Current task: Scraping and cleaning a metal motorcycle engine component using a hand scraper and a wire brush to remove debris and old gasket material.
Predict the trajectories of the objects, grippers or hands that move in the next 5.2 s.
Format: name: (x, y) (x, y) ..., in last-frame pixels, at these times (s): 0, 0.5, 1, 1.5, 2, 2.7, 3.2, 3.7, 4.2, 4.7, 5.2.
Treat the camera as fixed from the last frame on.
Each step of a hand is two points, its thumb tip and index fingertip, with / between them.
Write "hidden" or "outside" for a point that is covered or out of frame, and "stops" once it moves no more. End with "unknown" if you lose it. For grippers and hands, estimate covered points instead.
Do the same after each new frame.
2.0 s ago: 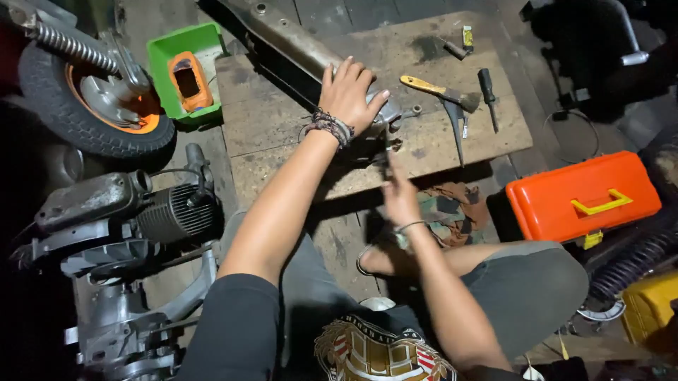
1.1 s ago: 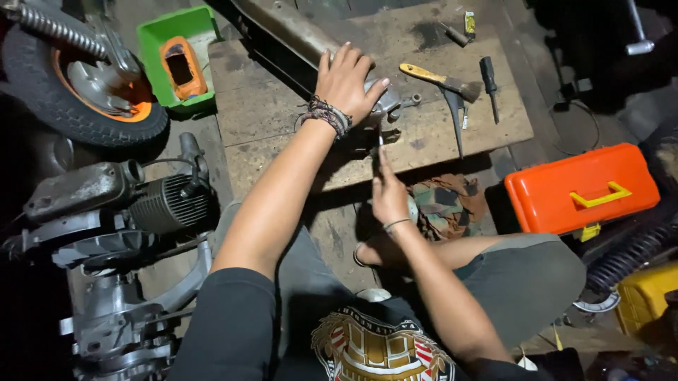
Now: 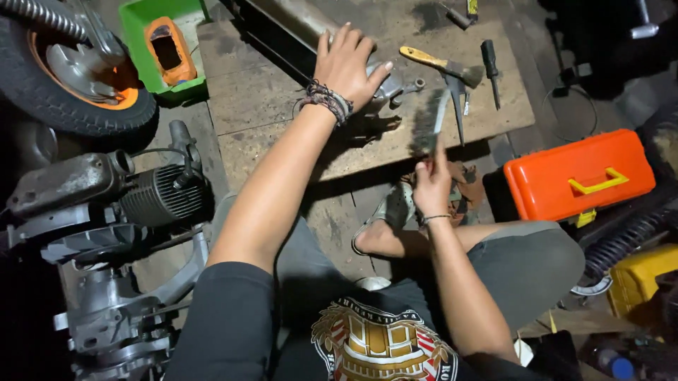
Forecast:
wire brush with red handle: (434, 132) (392, 135) (407, 103) (390, 139) (390, 141) (391, 120) (389, 140) (386, 128) (390, 115) (392, 118) (396, 122)
right hand: (424, 162)/(442, 134) (392, 168)/(397, 137) (401, 133)/(412, 107) (386, 170)/(395, 137) (392, 178)/(394, 145) (390, 152)/(393, 120) (393, 180)/(392, 149) (388, 159)/(390, 127) (383, 132)/(385, 109) (392, 143)/(395, 113) (402, 147)/(400, 116)

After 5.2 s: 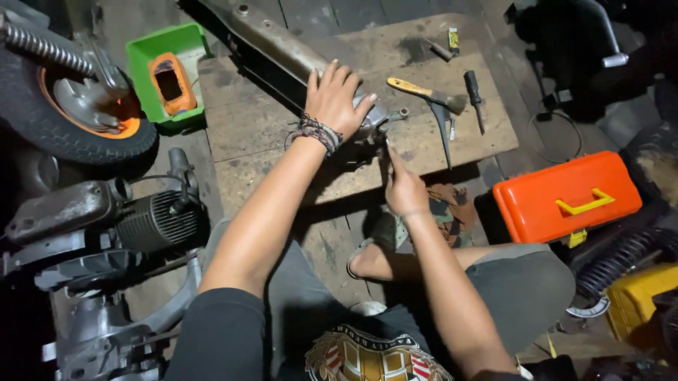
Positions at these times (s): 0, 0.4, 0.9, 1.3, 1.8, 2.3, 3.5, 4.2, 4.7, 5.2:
wire brush with red handle: (386, 150) (390, 172) (387, 169) (435, 150) (410, 136) (417, 121) (453, 126) (415, 103) (431, 80) (443, 74)
left hand: (375, 95)/(358, 79) (374, 98)/(357, 85) (375, 99)/(358, 88) (374, 97)/(359, 85) (375, 99)/(361, 85) (368, 101)/(358, 87) (346, 109)/(350, 97) (348, 114)/(353, 94) (353, 111)/(362, 88) (367, 100)/(365, 98)
right hand: (392, 174)/(389, 144) (401, 212)/(400, 180) (385, 189)/(389, 169) (422, 185)/(441, 159) (403, 164)/(416, 139) (397, 170)/(415, 133) (456, 171)/(452, 132) (451, 142)/(423, 105) (462, 130)/(436, 90) (463, 122)/(451, 82)

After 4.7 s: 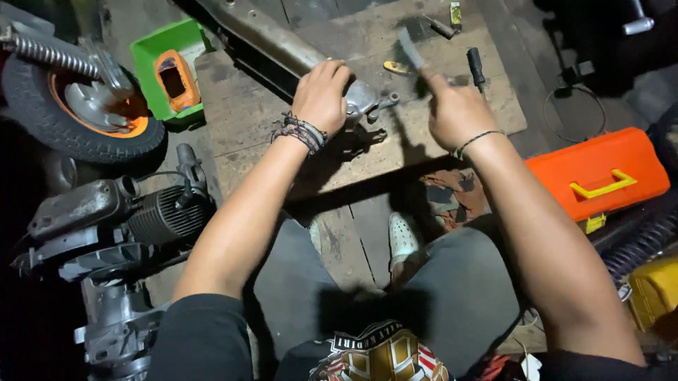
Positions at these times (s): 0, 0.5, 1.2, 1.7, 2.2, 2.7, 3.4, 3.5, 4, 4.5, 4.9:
wire brush with red handle: (415, 59) (426, 53) (405, 53) (392, 67) (424, 50) (433, 46) (431, 51) (411, 62) (401, 78) (424, 55) (418, 49)
left hand: (340, 97)/(348, 72) (351, 86)/(350, 83) (351, 84)/(351, 78) (358, 88)/(351, 81) (355, 85)/(352, 78) (354, 85)/(350, 79) (358, 85)/(349, 76) (357, 88)/(350, 79) (357, 91)/(350, 84) (358, 85)/(349, 82) (358, 84)/(350, 79)
right hand: (450, 111)/(423, 70) (448, 103)/(436, 61) (433, 101)/(414, 63) (412, 114)/(399, 95) (445, 104)/(430, 59) (455, 102)/(439, 54) (454, 101)/(432, 58) (433, 107)/(421, 77) (417, 125)/(407, 99) (454, 111)/(429, 63) (443, 112)/(424, 60)

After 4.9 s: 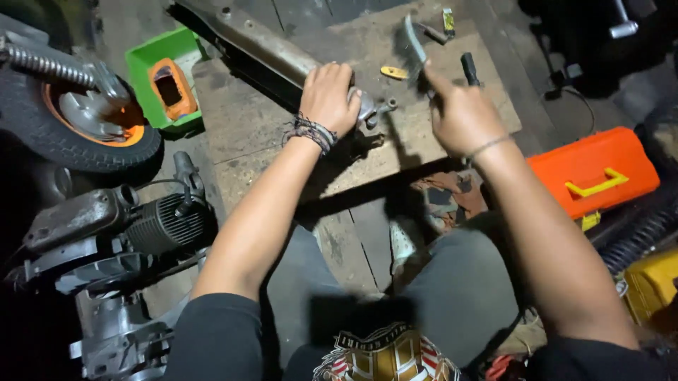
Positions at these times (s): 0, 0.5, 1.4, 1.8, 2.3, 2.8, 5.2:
wire brush with red handle: (418, 54) (402, 72) (417, 63) (409, 63) (408, 65) (436, 86) hidden
left hand: (359, 89)/(350, 84) (362, 88)/(355, 81) (361, 90)/(349, 86) (361, 89)/(350, 85) (361, 95)/(349, 88) (377, 99)/(366, 83) outside
right hand: (444, 114)/(423, 64) (437, 112)/(409, 80) (449, 119)/(425, 73) (435, 118)/(413, 74) (427, 111)/(414, 85) (446, 122)/(444, 94) unknown

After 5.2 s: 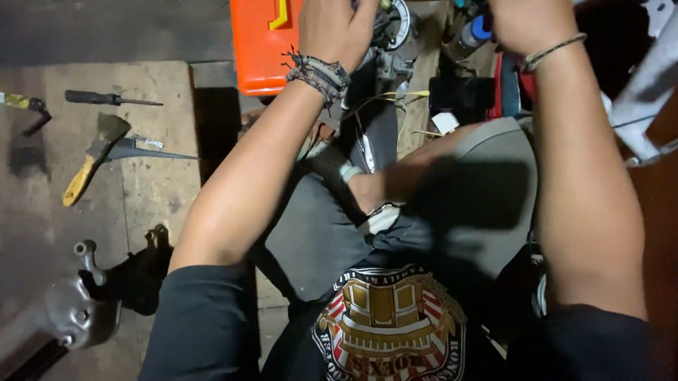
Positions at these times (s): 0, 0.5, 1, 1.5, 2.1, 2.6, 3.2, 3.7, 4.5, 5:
wire brush with red handle: hidden hidden hidden outside outside outside outside (17, 264) outside (29, 267)

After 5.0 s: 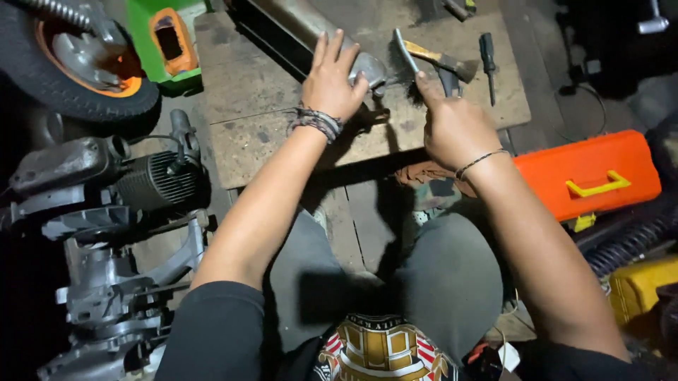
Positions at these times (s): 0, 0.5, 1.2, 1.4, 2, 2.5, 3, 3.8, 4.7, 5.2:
wire brush with red handle: (410, 66) (420, 62) (382, 113) (381, 114) (369, 122) (367, 116) (367, 118) (388, 113) (385, 120) (379, 120)
left hand: (362, 73)/(358, 46) (362, 77)/(359, 50) (368, 83)/(354, 38) (366, 82)/(350, 38) (368, 85)/(345, 24) (368, 88)/(344, 28) (367, 90)/(339, 29) (368, 84)/(348, 31) (368, 81)/(354, 30) (369, 81)/(349, 24)
right hand: (440, 125)/(420, 73) (446, 122)/(428, 72) (393, 149)/(381, 107) (385, 150)/(383, 105) (375, 162)/(371, 121) (366, 143)/(367, 117) (370, 146)/(369, 117) (388, 139)/(393, 103) (390, 170)/(388, 123) (391, 168)/(379, 123)

